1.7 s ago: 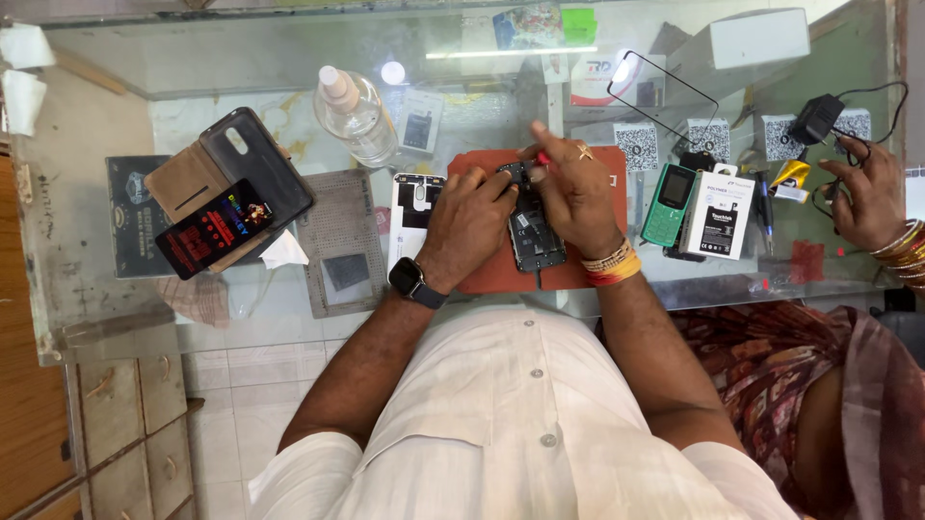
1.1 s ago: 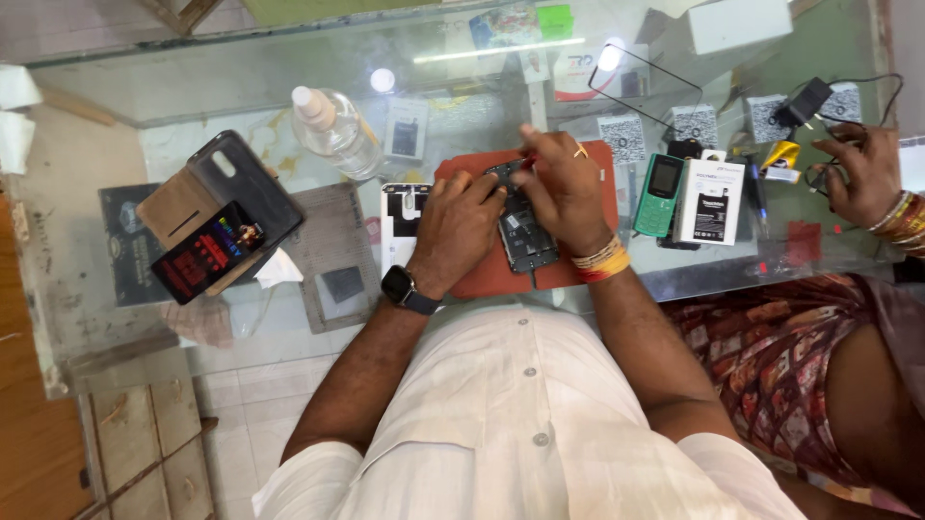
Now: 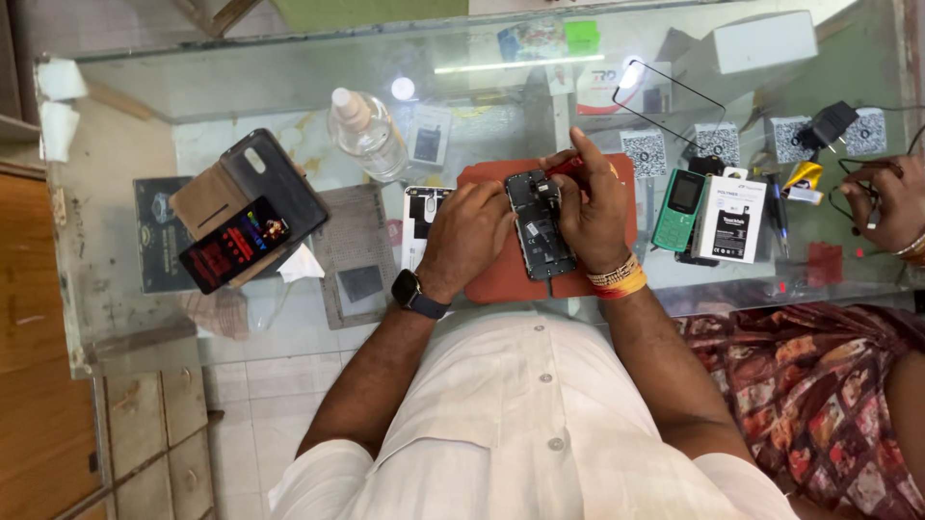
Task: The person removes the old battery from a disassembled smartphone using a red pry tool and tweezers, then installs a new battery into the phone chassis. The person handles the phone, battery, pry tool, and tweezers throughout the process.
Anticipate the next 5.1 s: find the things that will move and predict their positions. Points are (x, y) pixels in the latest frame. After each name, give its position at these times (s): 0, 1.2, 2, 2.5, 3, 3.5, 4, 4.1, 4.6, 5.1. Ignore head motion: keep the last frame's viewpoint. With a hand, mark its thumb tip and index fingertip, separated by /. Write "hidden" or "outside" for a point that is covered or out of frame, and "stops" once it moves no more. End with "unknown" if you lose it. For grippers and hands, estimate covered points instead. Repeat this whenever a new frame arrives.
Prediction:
red precision screwdriver: (565, 166) hidden hidden hidden (554, 169) (542, 165) (534, 162) (529, 162) (515, 158) (522, 154)
left hand: (512, 220)/(508, 201) (513, 241)/(513, 219) (560, 485)/(564, 444) outside/(501, 503) (494, 299)/(467, 285) (517, 252)/(518, 216) (525, 262)/(531, 229) (524, 263)/(529, 232) (524, 285)/(527, 278) (518, 270)/(535, 246)
right hand: (561, 175)/(572, 127) (537, 175)/(524, 145) (545, 185)/(536, 148) (540, 175)/(537, 138) (551, 177)/(556, 134) (541, 171)/(548, 130) (531, 165)/(535, 128) (521, 169)/(529, 132) (516, 154)/(504, 127) (519, 150)/(507, 118)

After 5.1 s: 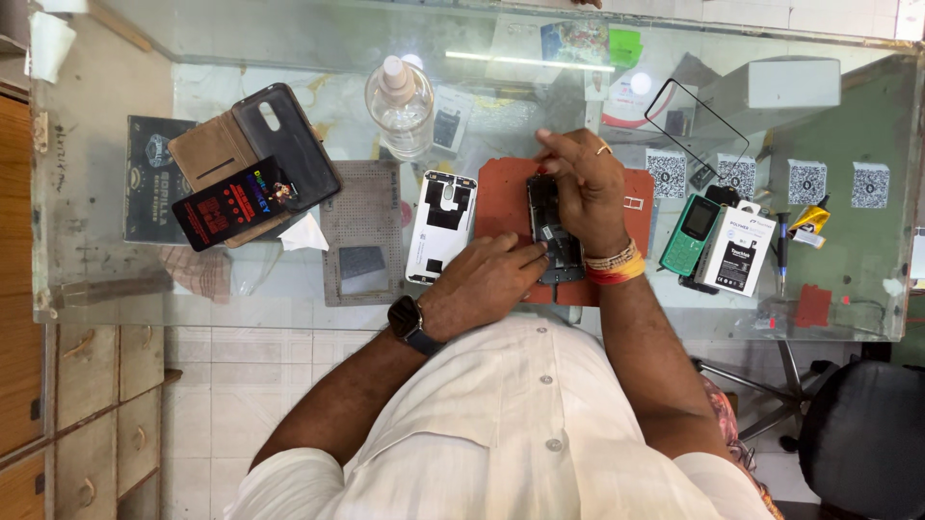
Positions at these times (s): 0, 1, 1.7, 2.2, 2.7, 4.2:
red precision screwdriver: (551, 165) (564, 165) (617, 155) (594, 154) (573, 162) (562, 162)
left hand: (523, 281)/(543, 259) (526, 274)/(522, 257) (523, 205)/(520, 193) (523, 193)/(521, 184) (524, 184)/(522, 178) (533, 178)/(531, 175)
right hand: (547, 161)/(543, 126) (561, 173)/(570, 128) (608, 155)/(649, 120) (582, 158)/(615, 116) (569, 163)/(589, 123) (557, 163)/(563, 125)

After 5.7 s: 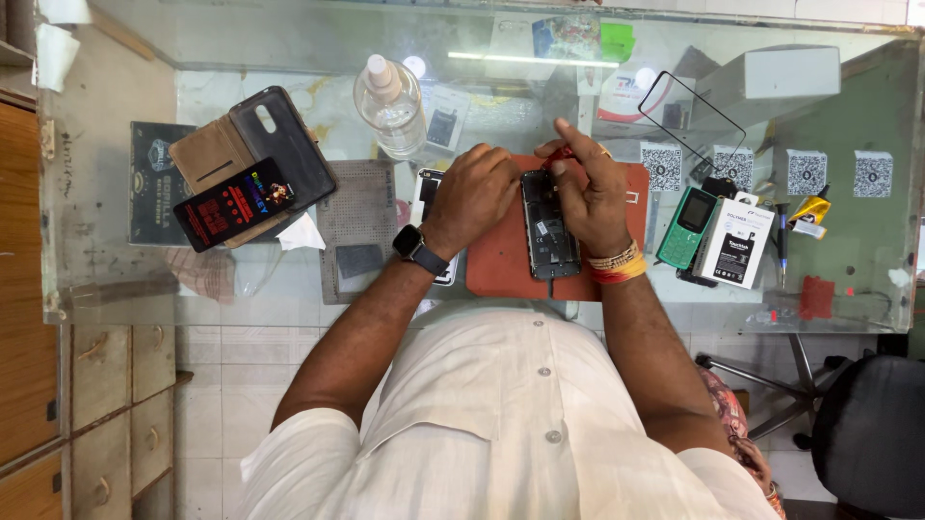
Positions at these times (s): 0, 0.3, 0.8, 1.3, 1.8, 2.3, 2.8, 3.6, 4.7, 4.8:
red precision screwdriver: (558, 156) (554, 154) (567, 158) (580, 161) (576, 155) (571, 149) (580, 152) (593, 155) (586, 147) (590, 143)
left hand: (519, 180)/(515, 178) (525, 172)/(521, 170) (539, 196)/(540, 167) (536, 200)/(532, 175) (535, 199)/(539, 172) (535, 200)/(539, 169) (537, 201)/(545, 167) (537, 204)/(554, 169) (539, 201)/(536, 166) (538, 201)/(536, 168)
right hand: (553, 164)/(554, 125) (547, 165)/(552, 127) (570, 166)/(579, 121) (580, 164)/(595, 124) (569, 162)/(572, 124) (573, 155)/(569, 114) (569, 160)/(569, 115) (588, 162)/(617, 114) (589, 147)/(591, 109) (578, 153)/(590, 115)

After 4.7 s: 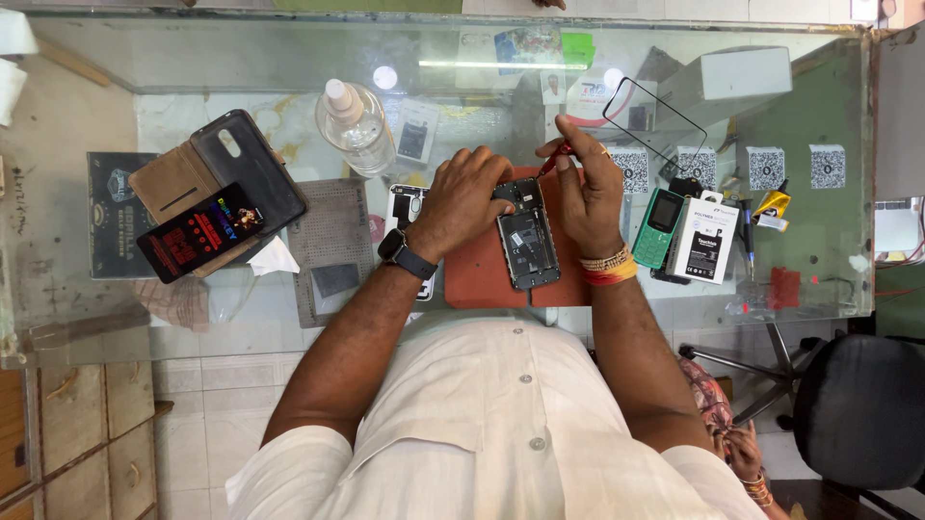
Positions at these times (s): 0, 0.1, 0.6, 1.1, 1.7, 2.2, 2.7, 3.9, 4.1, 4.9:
red precision screwdriver: (554, 157) (557, 154) (554, 158) (555, 156) (569, 162) (556, 178) (552, 187) (545, 173) (546, 172) (534, 181)
left hand: (513, 211)/(507, 177) (512, 211)/(507, 179) (511, 213)/(523, 174) (513, 214)/(530, 176) (511, 213)/(528, 176) (515, 215)/(530, 173) (513, 216)/(527, 172) (514, 214)/(526, 171) (515, 214)/(525, 172) (515, 209)/(507, 163)
right hand: (557, 157)/(556, 121) (547, 163)/(555, 126) (557, 160)/(556, 119) (552, 160)/(552, 115) (562, 168)/(587, 120) (546, 184)/(568, 142) (538, 189)/(549, 159) (544, 183)/(552, 142) (542, 180)/(558, 139) (524, 183)/(538, 148)

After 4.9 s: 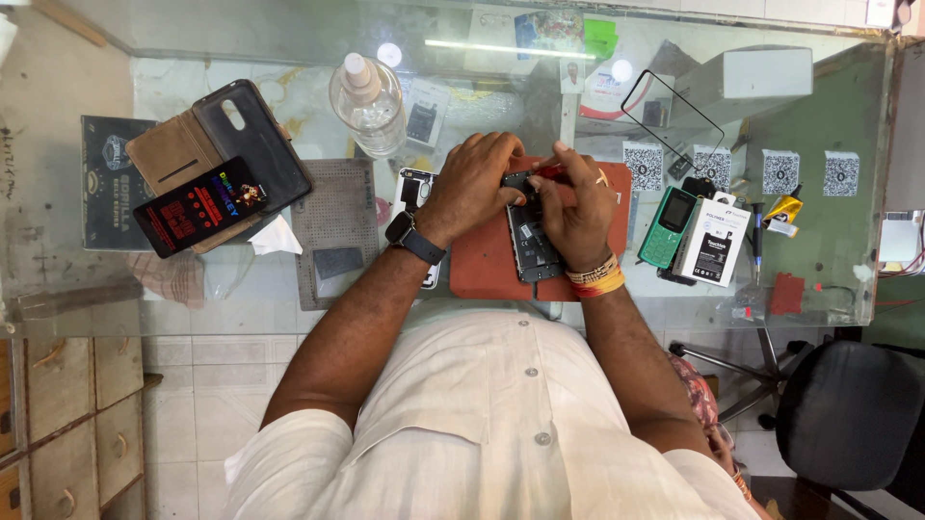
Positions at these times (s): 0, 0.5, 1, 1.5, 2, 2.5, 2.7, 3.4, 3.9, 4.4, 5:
red precision screwdriver: (549, 172) (599, 170) (577, 184) (549, 222) (541, 224) (550, 227) (559, 220) (569, 177) (574, 173) (566, 166) (582, 157)
left hand: (525, 200)/(521, 152) (524, 200)/(523, 188) (525, 197)/(526, 184) (527, 192)/(524, 183) (523, 198)/(521, 187) (520, 197)/(520, 180) (521, 196)/(524, 176) (526, 205)/(525, 176) (526, 208)/(536, 158) (522, 215)/(518, 137) (522, 209)/(517, 134)
right hand: (538, 173)/(557, 138) (584, 174)/(624, 136) (586, 195)/(583, 171) (553, 204)/(553, 193) (551, 201)/(537, 171) (552, 204)/(536, 172) (548, 201)/(547, 165) (543, 173)/(549, 186) (549, 176)/(550, 180) (544, 172)/(543, 177) (568, 157)/(569, 156)

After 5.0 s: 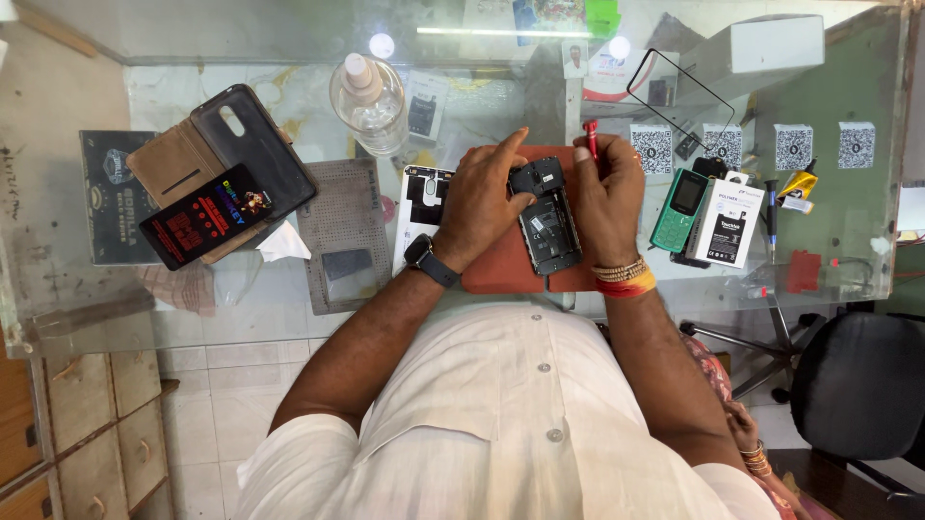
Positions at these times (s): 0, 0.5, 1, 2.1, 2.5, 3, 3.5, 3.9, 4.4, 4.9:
red precision screwdriver: (593, 144) (553, 166) (543, 165) (539, 165) (539, 163) (539, 161) (538, 159) (569, 159) (575, 186) (551, 237)
black plastic motherboard cover: (536, 176) (525, 182) (522, 181) (521, 181) (517, 180) (513, 181) (520, 181) (536, 180) (486, 175) (496, 169)
left hand: (532, 200)/(525, 125) (532, 200)/(515, 111) (535, 199)/(514, 105) (536, 199)/(513, 104) (538, 198)/(513, 103) (537, 184)/(511, 93) (536, 198)/(524, 102) (531, 200)/(523, 106) (475, 196)/(464, 112) (488, 193)/(478, 110)
right hand: (578, 145)/(578, 144) (543, 172)/(565, 132) (535, 170)/(548, 131) (528, 166)/(546, 130) (527, 170)/(517, 128) (517, 173)/(515, 136) (536, 169)/(543, 126) (565, 165)/(595, 123) (585, 198)/(575, 168) (523, 242)/(575, 197)

